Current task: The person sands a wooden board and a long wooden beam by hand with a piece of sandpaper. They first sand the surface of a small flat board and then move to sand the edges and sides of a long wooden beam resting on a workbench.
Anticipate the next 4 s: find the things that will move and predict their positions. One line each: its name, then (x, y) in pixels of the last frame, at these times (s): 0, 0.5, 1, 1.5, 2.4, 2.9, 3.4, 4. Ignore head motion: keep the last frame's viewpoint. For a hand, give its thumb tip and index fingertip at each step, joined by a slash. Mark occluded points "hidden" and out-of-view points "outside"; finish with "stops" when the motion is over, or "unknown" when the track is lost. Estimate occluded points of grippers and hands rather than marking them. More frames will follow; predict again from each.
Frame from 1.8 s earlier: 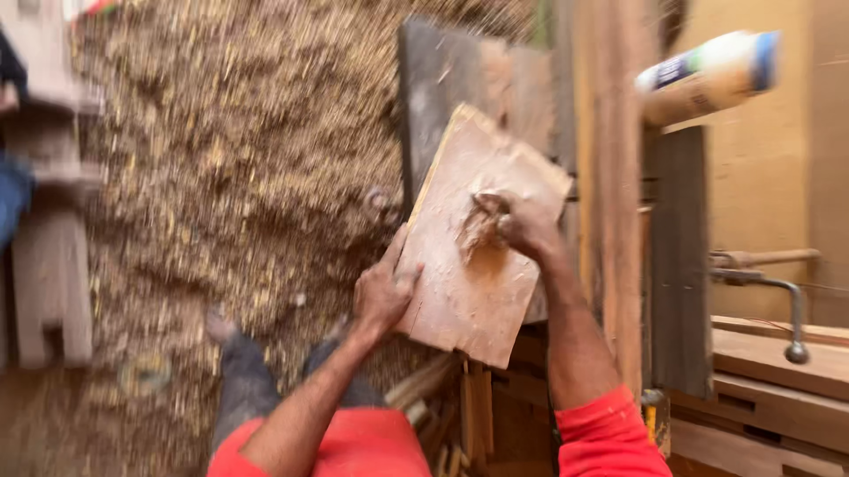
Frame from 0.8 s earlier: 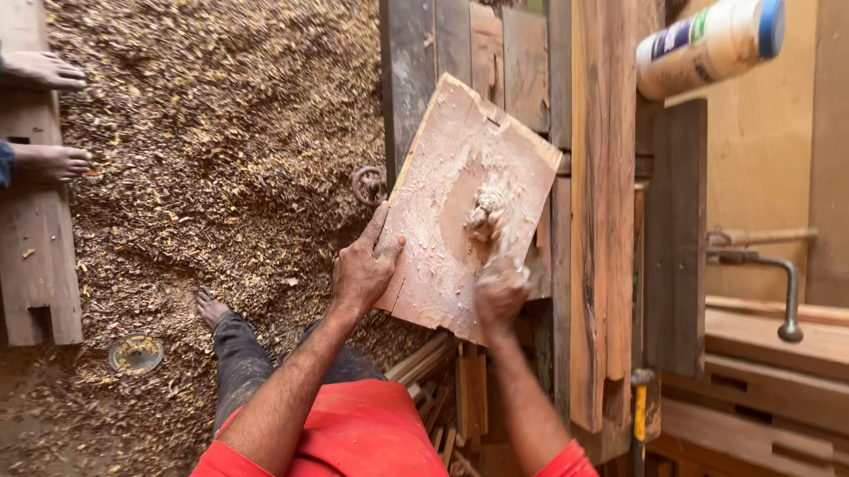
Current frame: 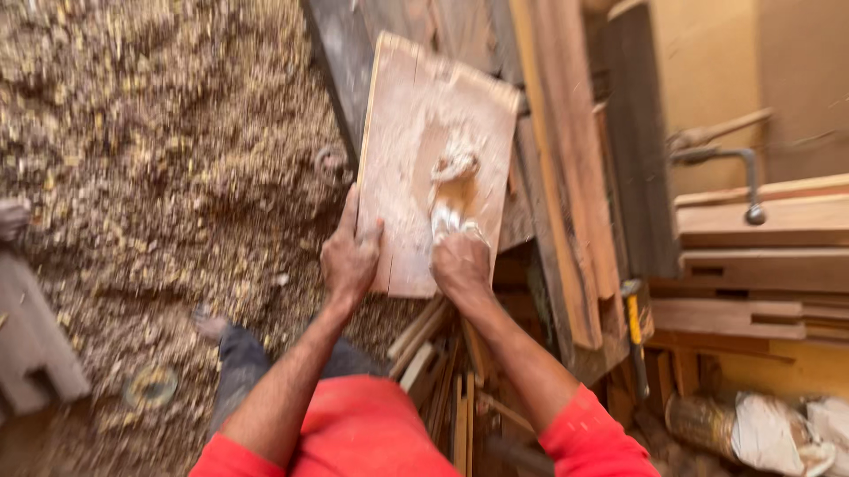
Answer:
small flat wooden board: (435, 166) (441, 187) (435, 171) (430, 182) (439, 180) (437, 169) (438, 185) (440, 187)
small flat putty scraper: (454, 223) (478, 170) (471, 194) (452, 211) (501, 158) (459, 184) (493, 161) (476, 161)
right hand: (452, 253)/(452, 257) (502, 171)/(487, 164) (483, 193)/(483, 194) (477, 190)/(471, 192) (507, 172)/(487, 161) (459, 192)/(456, 184) (470, 185)/(465, 190) (496, 159)/(481, 148)

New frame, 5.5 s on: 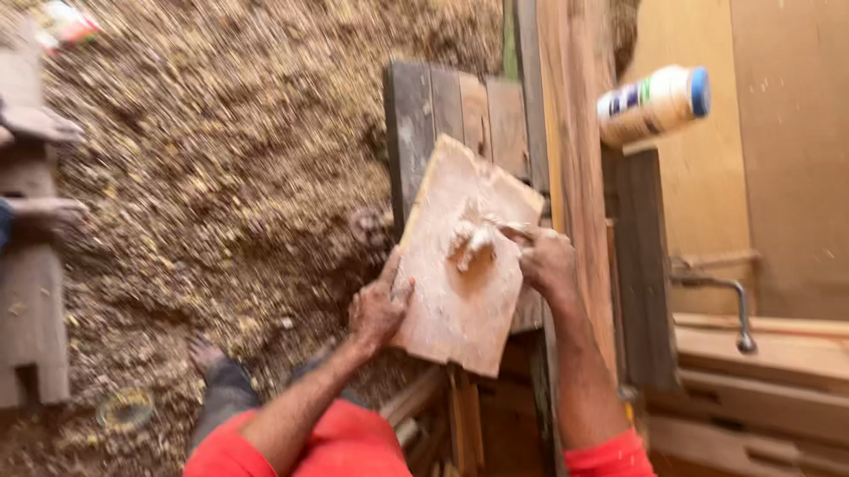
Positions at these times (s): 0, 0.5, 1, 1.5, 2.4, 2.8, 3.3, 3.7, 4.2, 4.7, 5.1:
small flat wooden board: (464, 257) (464, 251) (459, 253) (468, 249) (458, 264) (462, 247) (468, 236) (466, 249) (475, 241) (466, 256) (469, 254)
small flat putty scraper: (511, 232) (469, 235) (488, 216) (499, 246) (482, 300) (470, 280) (476, 286) (475, 282) (474, 287) (504, 236) (499, 274)
right hand: (516, 248)/(504, 228) (475, 253)/(465, 247) (497, 225)/(484, 218) (503, 249)/(499, 247) (497, 306)/(485, 292) (481, 283)/(476, 276) (472, 313)/(468, 305) (482, 297)/(474, 289) (464, 299)/(456, 288) (509, 243)/(504, 236) (506, 270)/(505, 282)

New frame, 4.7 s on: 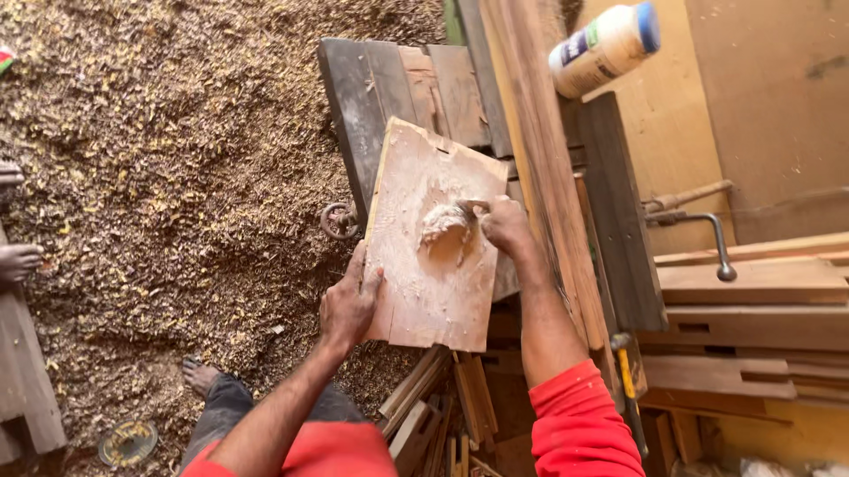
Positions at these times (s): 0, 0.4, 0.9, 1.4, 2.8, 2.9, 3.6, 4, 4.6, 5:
small flat putty scraper: (471, 209) (473, 248) (483, 238) (448, 283) (516, 290) (514, 283) (526, 168) (434, 8) (467, 118) (412, 102)
long slotted wooden beam: (541, 179) (541, 179) (541, 179) (541, 179) (541, 179) (541, 179) (541, 179) (541, 179) (578, 50) (566, 67)
left hand: (379, 274)/(358, 242) (382, 278)/(363, 248) (381, 278)/(360, 245) (381, 275)/(362, 241) (423, 237)/(438, 187) (418, 219)/(436, 169) (353, 42)/(377, 12) outside (485, 57)/(538, 58) (498, 92)/(558, 111)
right hand: (477, 216)/(471, 209) (479, 243)/(480, 256) (486, 243)/(489, 234) (446, 291)/(447, 304) (524, 311)/(526, 296) (511, 304)/(518, 291) (506, 179)/(517, 172) (443, 28)/(439, 32) (452, 110)/(464, 136) (405, 97)/(408, 118)

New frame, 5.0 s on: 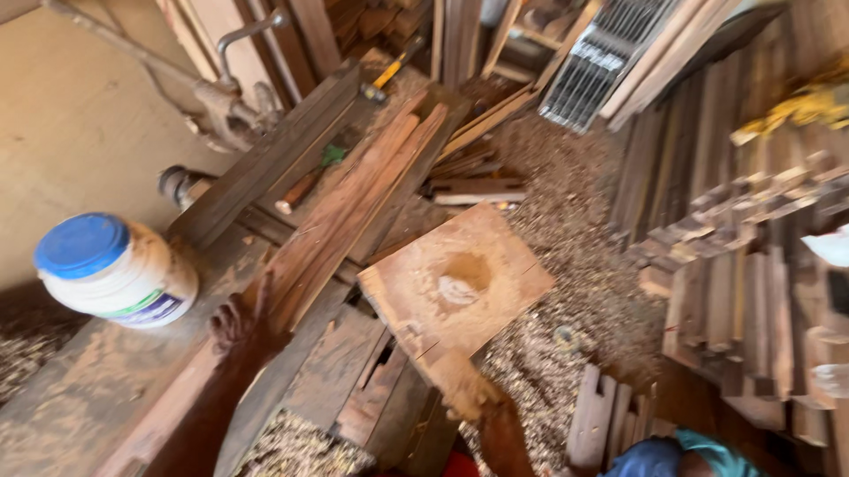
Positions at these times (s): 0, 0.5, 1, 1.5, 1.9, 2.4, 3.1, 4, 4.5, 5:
small flat putty scraper: (458, 379) (410, 316) (305, 436) (289, 425) (274, 427) outside (391, 457) outside (351, 466) outside
long slotted wooden beam: (272, 298) (275, 336) outside outside outside outside outside outside outside outside
left hand: (292, 336)/(264, 268) outside/(152, 426) outside outside outside outside outside/(210, 447) outside/(205, 461) outside/(210, 454) outside/(214, 435)
right hand: (477, 384)/(461, 371) (421, 338)/(419, 315) (315, 442)/(318, 415) (293, 447)/(301, 420) (283, 460)/(279, 440) outside outside/(393, 456) outside outside/(362, 460) outside

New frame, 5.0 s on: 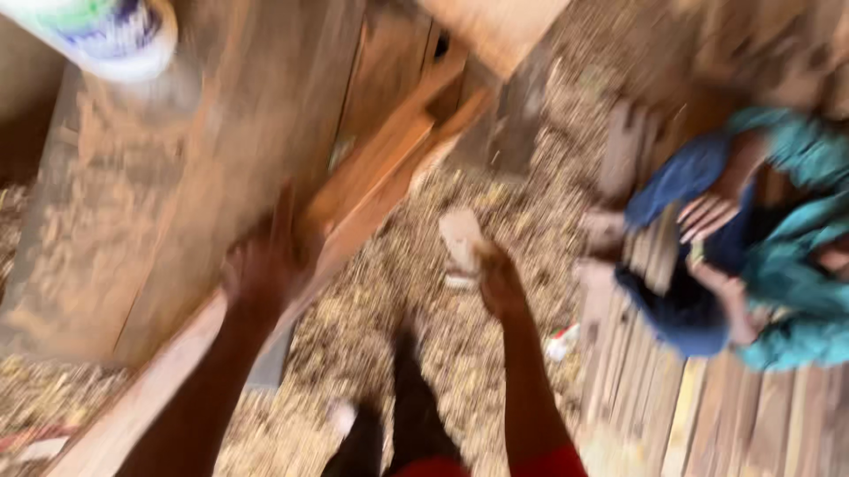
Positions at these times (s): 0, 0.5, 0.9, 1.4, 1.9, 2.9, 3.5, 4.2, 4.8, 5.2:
small flat putty scraper: (462, 238) (456, 177) (432, 176) (511, 207) (444, 118) (422, 181) (410, 219) (424, 227) (387, 249) (423, 158)
long slotted wooden beam: (265, 285) (264, 301) (258, 293) (255, 306) (232, 327) (220, 347) (218, 370) (206, 385) (240, 336) (222, 359)
left hand: (327, 229)/(285, 183) (318, 245)/(282, 206) (318, 254)/(283, 217) (324, 256)/(265, 195) (322, 248)/(259, 188) (290, 227)/(259, 191) (294, 230)/(257, 193) (315, 241)/(263, 193) (322, 241)/(264, 194) (320, 232)/(265, 186)
right hand: (475, 262)/(462, 269) (457, 207)/(463, 185) (424, 218)/(424, 195) (488, 200)/(493, 198) (450, 131)/(452, 123) (439, 199)/(432, 183) (425, 220)/(382, 209) (426, 231)/(420, 209) (404, 256)/(354, 245) (428, 167)/(418, 151)

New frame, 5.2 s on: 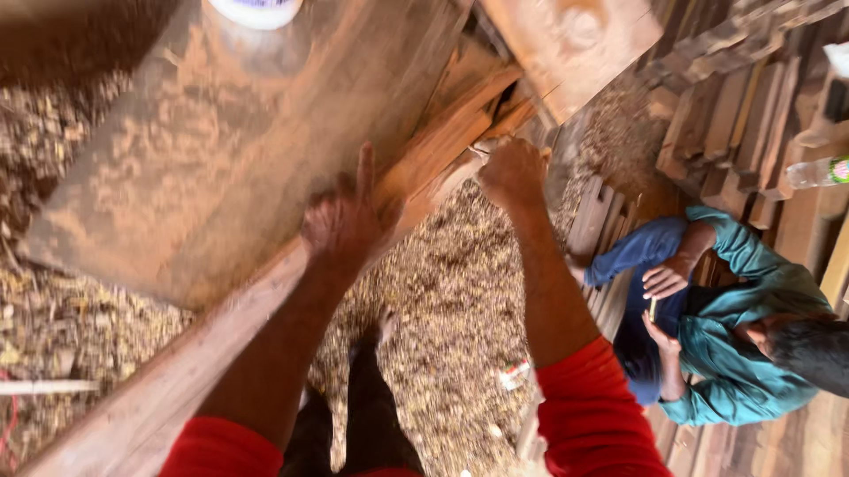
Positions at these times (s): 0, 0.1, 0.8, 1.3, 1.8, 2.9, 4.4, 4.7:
small flat putty scraper: (488, 151) (472, 148) (458, 188) (479, 199) (499, 160) (493, 168) (496, 187) (468, 181)
long slotted wooden beam: (279, 285) (264, 285) (360, 220) (377, 205) (332, 240) (282, 288) (268, 313) (276, 300)
left hand: (400, 190)/(361, 133) (399, 188)/(362, 131) (386, 193)/(341, 143) (397, 186)/(354, 134) (395, 196)/(354, 141) stops
right hand: (491, 160)/(484, 144) (463, 183)/(455, 162) (442, 216)/(459, 202) (463, 211)/(472, 190) (516, 173)/(523, 153) (508, 162)/(478, 158) (512, 178)/(486, 171) (465, 205)/(458, 192)

